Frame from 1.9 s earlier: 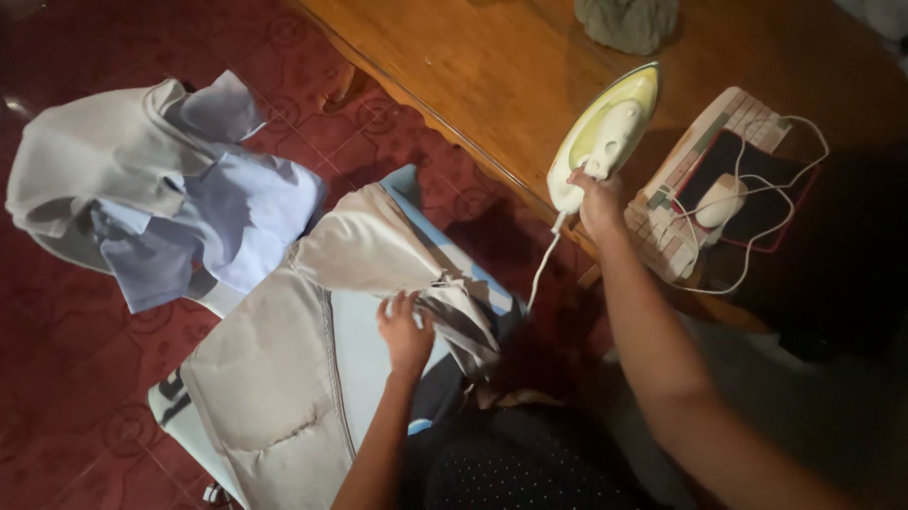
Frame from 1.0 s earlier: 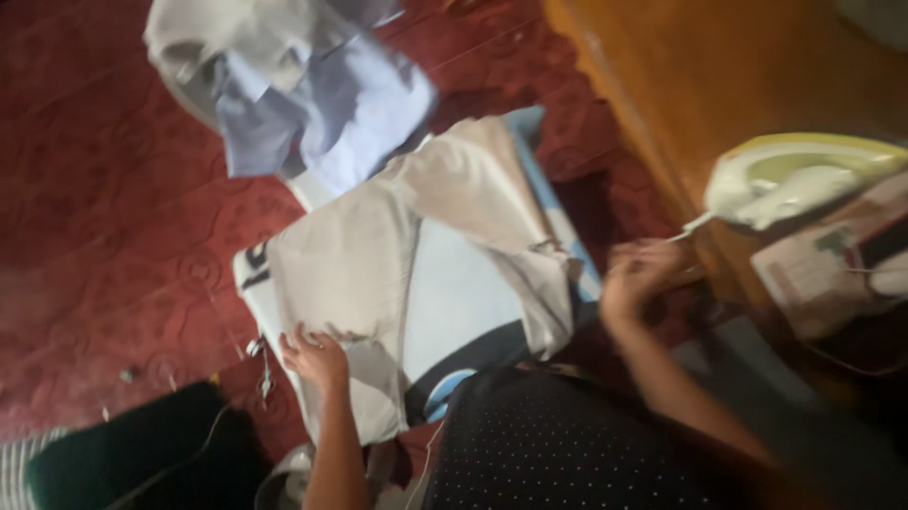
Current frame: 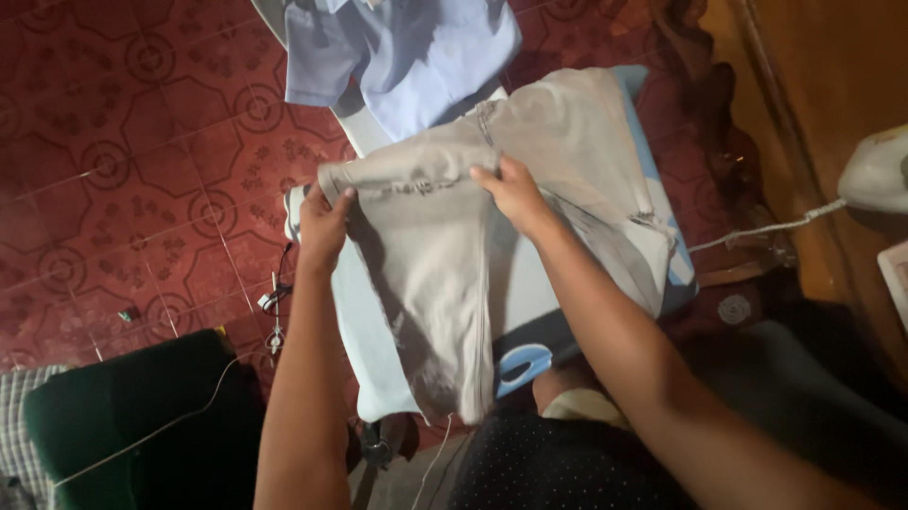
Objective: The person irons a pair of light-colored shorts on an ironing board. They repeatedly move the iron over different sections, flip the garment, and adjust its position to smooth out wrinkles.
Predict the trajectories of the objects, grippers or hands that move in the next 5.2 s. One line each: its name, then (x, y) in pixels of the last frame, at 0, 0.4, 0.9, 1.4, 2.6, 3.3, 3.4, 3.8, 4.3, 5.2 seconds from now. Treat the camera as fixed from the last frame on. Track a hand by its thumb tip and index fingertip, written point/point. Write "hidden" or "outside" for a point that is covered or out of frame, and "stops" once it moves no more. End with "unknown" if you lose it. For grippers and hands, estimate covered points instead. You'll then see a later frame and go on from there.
white and yellow clothes iron: (882, 173) (882, 173) (882, 173) (882, 173) (780, 255) (433, 341) (444, 351) (418, 338) (419, 331) (446, 319)
light beige trousers: (490, 227) (495, 209) (490, 205) (495, 198) (478, 196) (473, 190) (474, 187) (469, 196) (466, 216) (476, 201)
left hand: (351, 193)/(348, 177) (384, 251)/(369, 242) (402, 270)/(389, 275) (434, 358)/(420, 361) (418, 332)/(397, 317) (412, 365)/(409, 363) (410, 365)/(407, 363) (409, 371)/(400, 369) (421, 366)/(379, 363) (400, 344)/(397, 349)
right hand: (473, 173)/(470, 163) (482, 203)/(491, 182) (479, 240)/(491, 237) (516, 351)/(520, 349) (781, 253)/(788, 246) (425, 355)/(410, 325) (444, 366)/(426, 337) (406, 344)/(398, 311) (412, 335)/(404, 301) (436, 318)/(437, 284)

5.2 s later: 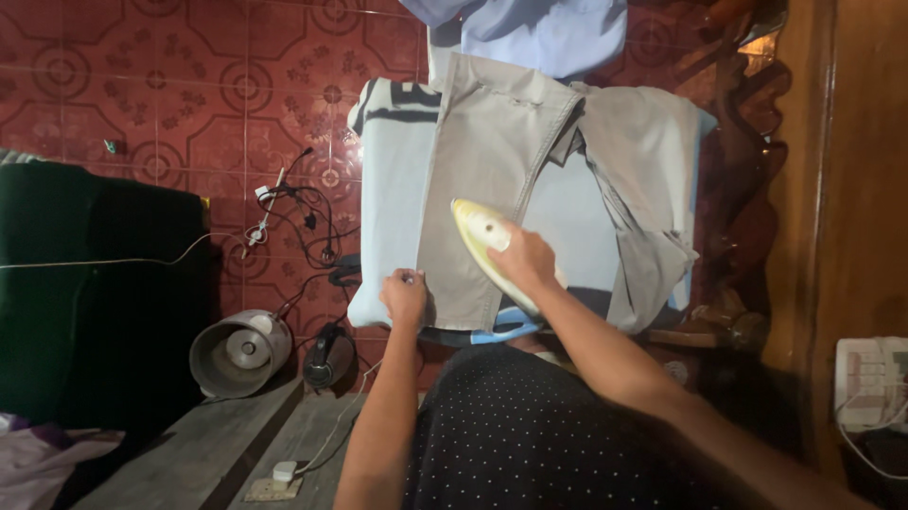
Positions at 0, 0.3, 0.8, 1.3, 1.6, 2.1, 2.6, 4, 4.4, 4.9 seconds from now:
white and yellow clothes iron: (504, 252) (530, 185) (507, 257) (480, 175) (478, 248) (473, 197) (472, 258) (492, 252) (487, 228) (487, 182)
left hand: (422, 273)/(415, 277) (425, 275)/(418, 278) (421, 276)/(413, 281) (416, 276)/(409, 279) (416, 276)/(409, 281) (416, 275)/(408, 279) (416, 286)/(406, 282) (458, 295)/(429, 254) stops
right hand: (489, 251)/(501, 225) (520, 174)/(538, 158) (496, 266)/(495, 233) (468, 165)/(485, 150) (468, 244)/(479, 214) (463, 186)/(480, 165) (458, 257)/(463, 225) (479, 250)/(492, 221) (475, 222)/(487, 200) (477, 170)/(494, 156)

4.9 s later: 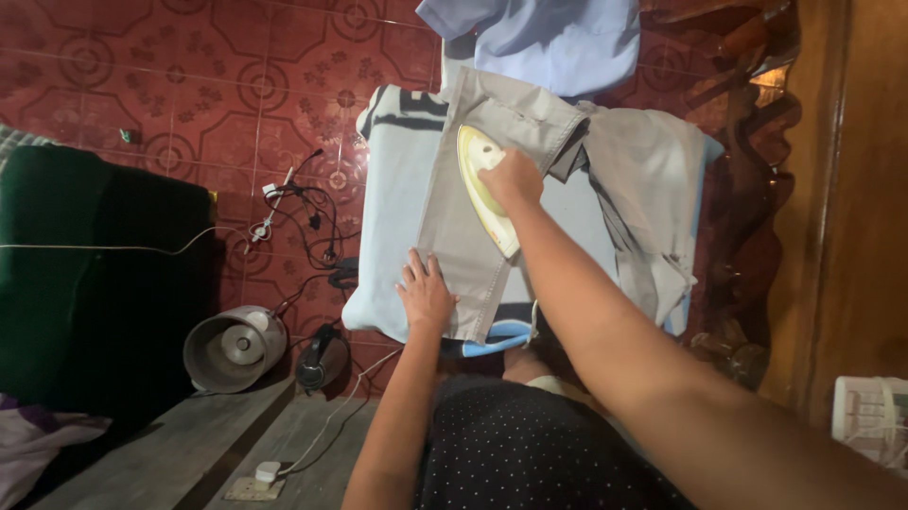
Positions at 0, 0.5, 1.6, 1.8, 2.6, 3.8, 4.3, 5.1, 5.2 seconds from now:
white and yellow clothes iron: (491, 186) (513, 202) (486, 245) (499, 260) (478, 272) (491, 266) (463, 193) (538, 217) (565, 246)
light beige trousers: (556, 191) (556, 191) (556, 191) (556, 191) (531, 194) (548, 185) (563, 177) (572, 162) (570, 174)
left hand: (457, 298)/(429, 254) (455, 298)/(426, 253) (452, 296)/(422, 261) (448, 299)/(420, 268) (399, 284)/(386, 273) (388, 288)/(383, 283) (415, 262)/(405, 253) (436, 188)/(429, 191) (446, 176)/(436, 180)
right hand: (481, 173)/(499, 160) (502, 193)/(519, 181) (472, 247)/(472, 215) (485, 268)/(484, 235) (464, 281)/(461, 249) (478, 274)/(478, 239) (450, 193)/(455, 169) (530, 219)/(536, 192) (552, 247)/(557, 219)

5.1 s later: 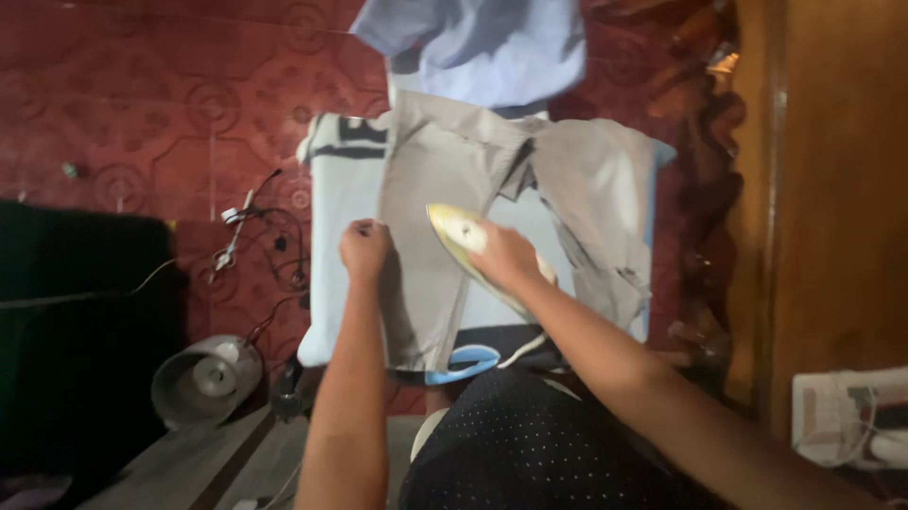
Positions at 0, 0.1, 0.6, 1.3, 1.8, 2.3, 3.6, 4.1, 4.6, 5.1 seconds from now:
white and yellow clothes iron: (480, 251) (509, 278) (519, 275) (408, 284) (411, 316) (415, 326) (418, 313) (395, 277) (414, 271) (444, 294)
left hand: (377, 226)/(372, 228) (386, 213)/(378, 217) (401, 149)/(397, 146) (363, 308)/(355, 310) (358, 303)/(356, 307) (340, 310)/(313, 302) (342, 313)/(341, 314) (343, 313)/(344, 316) (339, 318)/(338, 321) (356, 309)/(340, 308)
right hand: (471, 254)/(477, 225) (495, 281)/(499, 251) (513, 290)/(522, 253) (394, 288)/(395, 255) (397, 322)/(399, 288) (404, 332)/(408, 295) (405, 317)/(414, 281) (380, 276)/(392, 245) (400, 270)/(415, 239) (435, 295)/(447, 263)

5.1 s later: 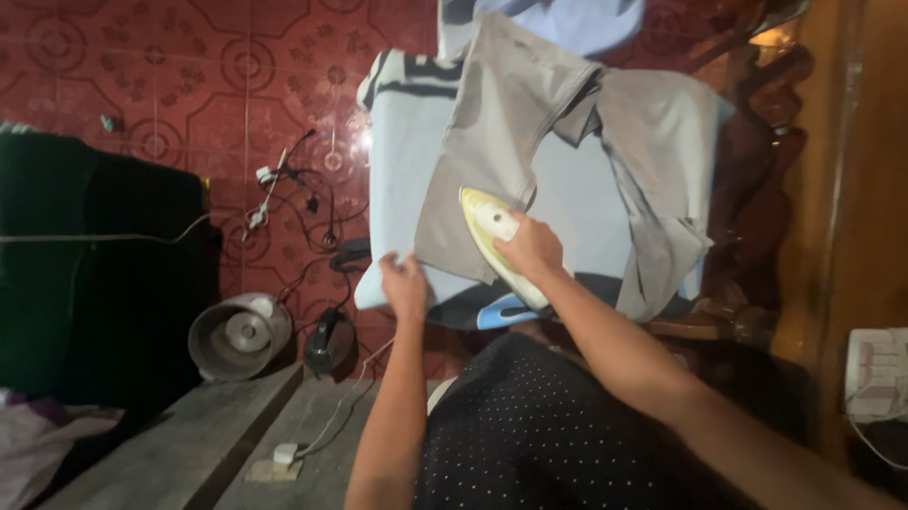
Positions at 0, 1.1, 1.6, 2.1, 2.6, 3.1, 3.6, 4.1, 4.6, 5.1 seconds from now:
white and yellow clothes iron: (505, 242) (482, 171) (469, 223) (546, 285) outside outside outside stops
light beige trousers: (562, 144) (566, 137) (562, 143) (571, 154) (571, 154) (571, 154) (533, 146) (548, 153) (704, 215) (748, 274)
left hand: (408, 258)/(391, 256) (413, 243)/(407, 245) (406, 250)/(406, 253) (374, 245)/(372, 248) (642, 187)/(635, 186) (648, 226)/(647, 216) (432, 223)/(390, 202) (430, 235)/(417, 237) (549, 218)/(530, 149) (541, 158)/(555, 135)
right hand: (494, 244)/(506, 215) (465, 168)/(477, 150) (445, 228)/(449, 201) (492, 291)/(490, 263) (837, 312)/(813, 302) (885, 314)/outside (851, 311)/(888, 341) (554, 249)/(554, 221) (656, 277)/(636, 238) outside

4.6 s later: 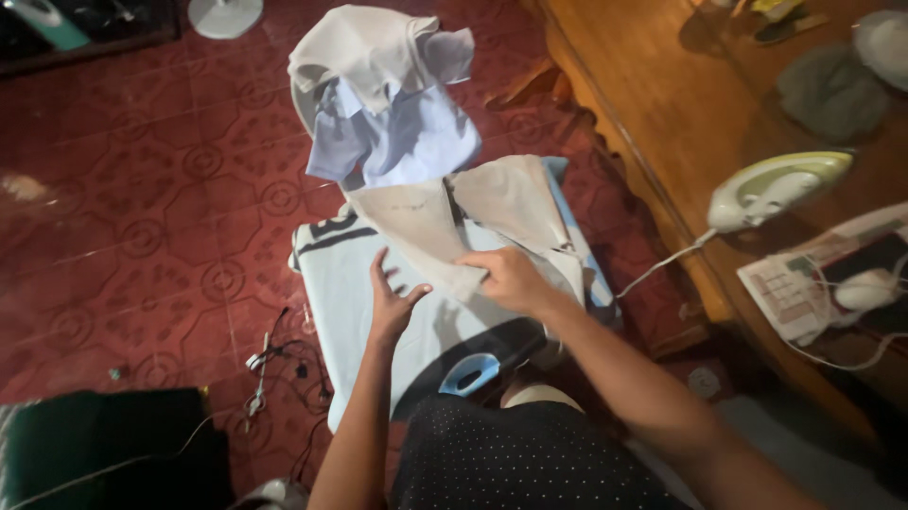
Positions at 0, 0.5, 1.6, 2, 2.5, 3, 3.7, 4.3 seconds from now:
light beige trousers: (461, 227) (501, 242) (413, 324) (409, 361) (363, 487) (440, 311) (415, 245) (406, 255)
left hand: (427, 285)/(389, 250) (411, 253)/(408, 234) (287, 374)/(283, 386) (343, 471)/(329, 448) outside (293, 332)/(295, 341) (384, 283)/(369, 279) (391, 330)/(381, 319)
right hand: (487, 278)/(458, 262) (720, 320)/(671, 293) (467, 261)/(475, 263) (469, 311)/(469, 295) (479, 322)/(468, 327) (567, 214)/(563, 207) (529, 207)/(542, 177) (535, 230)/(541, 195)

